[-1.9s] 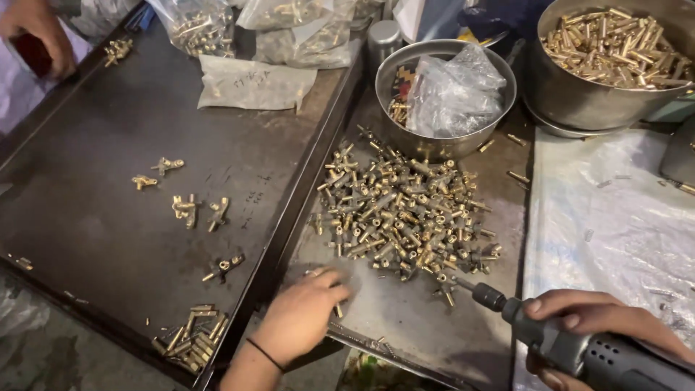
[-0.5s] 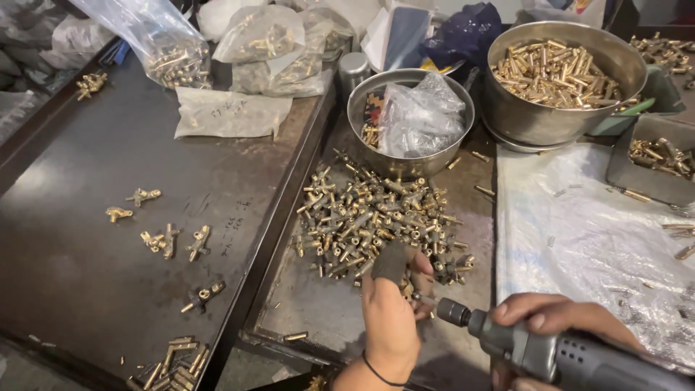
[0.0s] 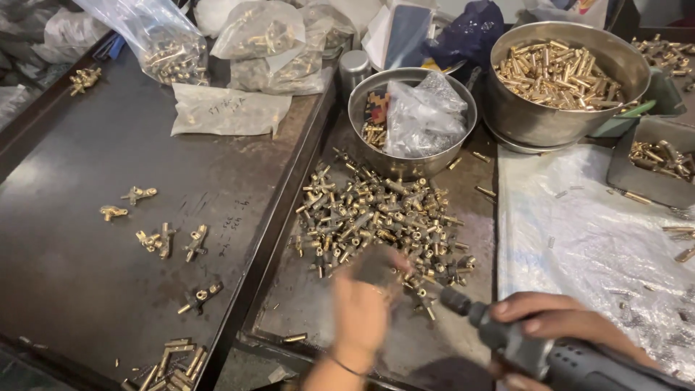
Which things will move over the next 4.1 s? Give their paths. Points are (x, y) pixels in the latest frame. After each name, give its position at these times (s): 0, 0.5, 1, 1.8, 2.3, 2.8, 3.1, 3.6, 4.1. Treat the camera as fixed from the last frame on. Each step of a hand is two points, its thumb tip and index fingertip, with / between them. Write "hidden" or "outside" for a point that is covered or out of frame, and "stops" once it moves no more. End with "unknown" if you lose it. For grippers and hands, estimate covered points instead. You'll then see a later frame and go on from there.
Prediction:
gray electric screwdriver: (543, 356) (530, 350) (540, 355) (556, 360) (566, 320) (570, 329) (553, 335) (540, 344) (542, 358)
brass valve fitting: (400, 278) (176, 234) stops
brass valve fitting: hidden (293, 222) (322, 253) (408, 300) (413, 300) (210, 227) (107, 190) stops
brass valve fitting: hidden hidden hidden hidden hidden hidden (318, 268) (414, 302) (412, 292)
left hand: (383, 264)/(401, 272) (303, 240)/(291, 240) (333, 254)/(333, 234) (395, 258)/(426, 281) (396, 277)/(416, 276) (252, 247)/(256, 212) (302, 281)/(319, 262) (411, 271)/(412, 291) (398, 251)/(429, 285)
right hand: (504, 362)/(521, 326) (507, 359)/(517, 325) (503, 360)/(524, 324) (557, 384)/(541, 337) (548, 343)/(532, 290) (539, 350)/(557, 297) (518, 361)/(531, 309) (516, 363)/(527, 314) (530, 369)/(528, 329)

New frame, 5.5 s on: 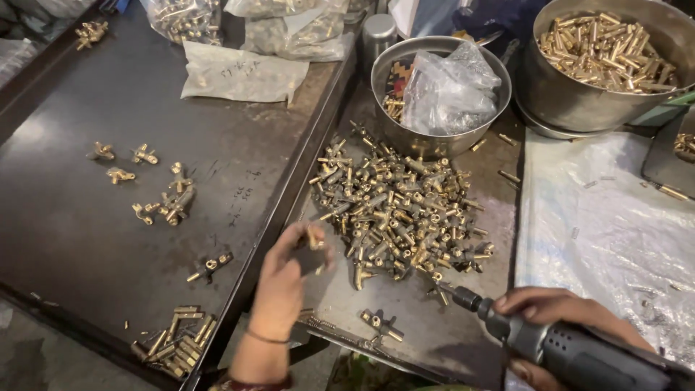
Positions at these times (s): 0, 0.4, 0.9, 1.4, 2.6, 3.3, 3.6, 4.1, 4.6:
gray electric screwdriver: (545, 343) (552, 333) (567, 329) (591, 313) (607, 316) (562, 354) (568, 360) (564, 353) (518, 363)
brass valve fitting: (315, 241) (429, 279) (423, 263) (430, 266) (433, 273) (443, 282) (435, 277) (436, 274) (425, 253)
left hand: (324, 261)/(332, 243) (428, 242)/(443, 264) (417, 225)/(444, 257) (419, 226)/(451, 245) (427, 229)/(461, 250) (448, 250)/(471, 269) (443, 232)/(470, 258) (430, 233)/(456, 244) (425, 229)/(448, 241)
right hand: (514, 358)/(525, 321) (518, 342)/(535, 300) (533, 346)/(550, 297) (562, 343)/(573, 283) (583, 347)/(584, 286) (584, 379)/(573, 364) (602, 376)/(568, 356) (564, 363)/(544, 331) (544, 374)/(492, 332)

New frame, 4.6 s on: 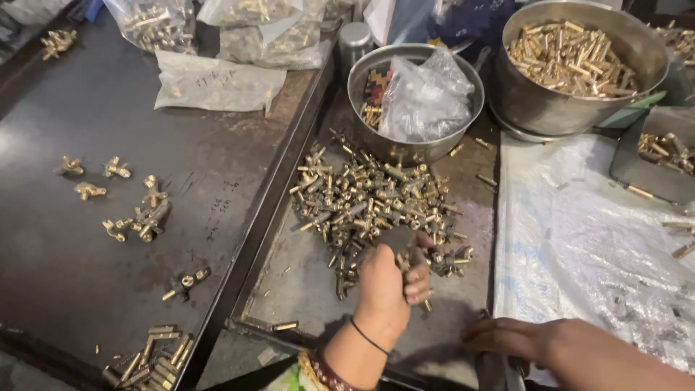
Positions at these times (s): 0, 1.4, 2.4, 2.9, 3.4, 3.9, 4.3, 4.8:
gray electric screwdriver: (497, 367) (506, 375) (506, 375) (506, 375) (495, 374) (597, 324) (585, 334) (593, 308)
brass valve fitting: (405, 262) (453, 292) (444, 296) (435, 289) (434, 289) (429, 289) (433, 286) (423, 286)
left hand: (405, 238)/(427, 249) (439, 275)/(460, 260) (439, 262)/(459, 258) (439, 259)/(462, 274) (435, 266)/(451, 268) (428, 256)/(454, 274) (430, 249)/(454, 275) (409, 243)/(449, 263)
right hand: (523, 377)/(473, 337) (465, 298)/(461, 283) (459, 310)/(460, 293) (515, 331)/(493, 305) (492, 374)/(460, 329) (548, 350)/(574, 288) (556, 357)/(567, 296) (576, 323)/(558, 275)

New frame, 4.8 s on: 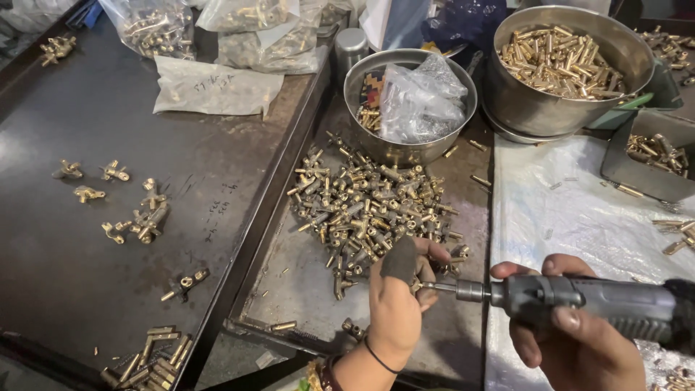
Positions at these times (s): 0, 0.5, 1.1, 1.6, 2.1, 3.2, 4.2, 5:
gray electric screwdriver: (581, 302) (570, 292) (579, 302) (575, 335) (571, 362) (567, 337) (532, 320) (547, 332)
brass valve fitting: (417, 285) (420, 286) (424, 283) (415, 284) (416, 287) hidden (164, 204) (164, 204)
brass valve fitting: hidden hidden hidden hidden hidden hidden (386, 258) (405, 276)
left hand: (402, 241)/(442, 261) (408, 255)/(438, 256) (412, 251)/(441, 260) (402, 238)/(442, 255) (413, 245)/(448, 260) (248, 200)/(241, 175) (376, 230)/(401, 249) (398, 238)/(421, 274)
right hand: (566, 318)/(549, 272) (555, 288)/(527, 262) (563, 315)/(541, 270) (539, 358)/(551, 300) (588, 356)/(556, 330) (525, 357)/(543, 302) (502, 341)/(516, 293) (506, 362)/(519, 304)

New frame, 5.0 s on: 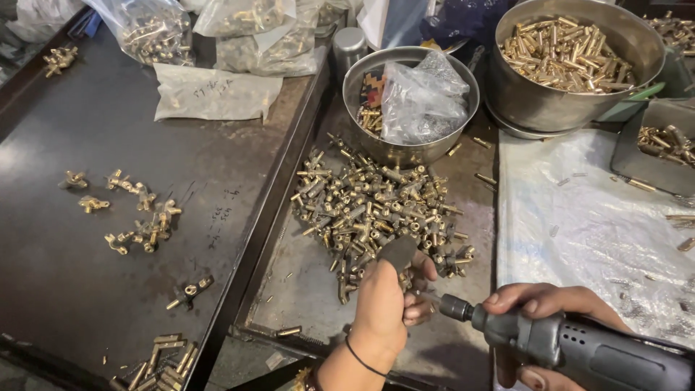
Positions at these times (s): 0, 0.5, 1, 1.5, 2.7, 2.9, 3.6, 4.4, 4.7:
gray electric screwdriver: (556, 341) (557, 332) (558, 326) (541, 330) (554, 357) (553, 362) (565, 366) (544, 363) (540, 353)
brass valve fitting: (408, 282) (404, 284) (405, 292) (142, 175) stops
brass valve fitting: hidden hidden hidden hidden (403, 287) (409, 295) (243, 263) (87, 233) (87, 233)
left hand: (402, 242)/(427, 277) (391, 246)/(422, 260) (385, 258)/(411, 262) (304, 244)/(289, 223) (395, 240)/(423, 283) (404, 252)/(430, 280) (318, 255)/(323, 247) (317, 268)/(317, 245) (302, 231)/(334, 224)
right hand: (516, 368)/(528, 308) (516, 363)/(529, 303) (535, 354)/(526, 292) (507, 347)/(519, 295) (513, 372)/(529, 320) (554, 357)/(530, 319) (574, 366)/(536, 346) (518, 351)/(502, 335) (506, 380)/(518, 325)

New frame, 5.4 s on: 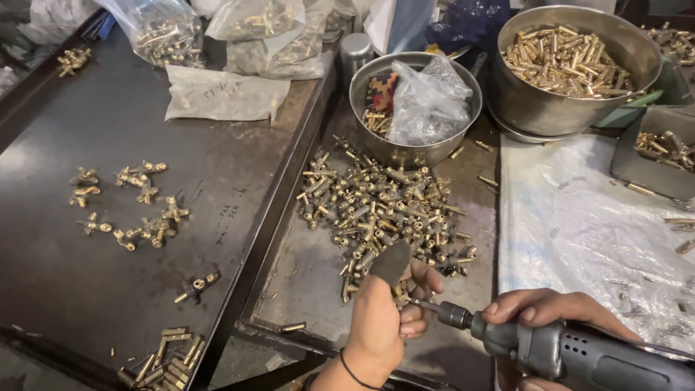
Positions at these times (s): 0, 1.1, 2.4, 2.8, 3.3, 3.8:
gray electric screwdriver: (556, 351) (550, 361) (566, 362) (567, 361) (554, 381) (521, 374)
brass valve fitting: (403, 293) (185, 217) stops
brass valve fitting: hidden (308, 205) (426, 295) (412, 293) (409, 297) (413, 303)
left hand: (394, 249)/(429, 285) (315, 224)/(304, 192) (424, 259)/(442, 289) (403, 247)/(436, 280) (415, 260)/(440, 286) (427, 267)/(451, 297)
right hand: (520, 372)/(527, 312) (539, 338)/(508, 326) (538, 380)/(541, 327) (529, 375)/(540, 322) (571, 384)/(535, 361) outside

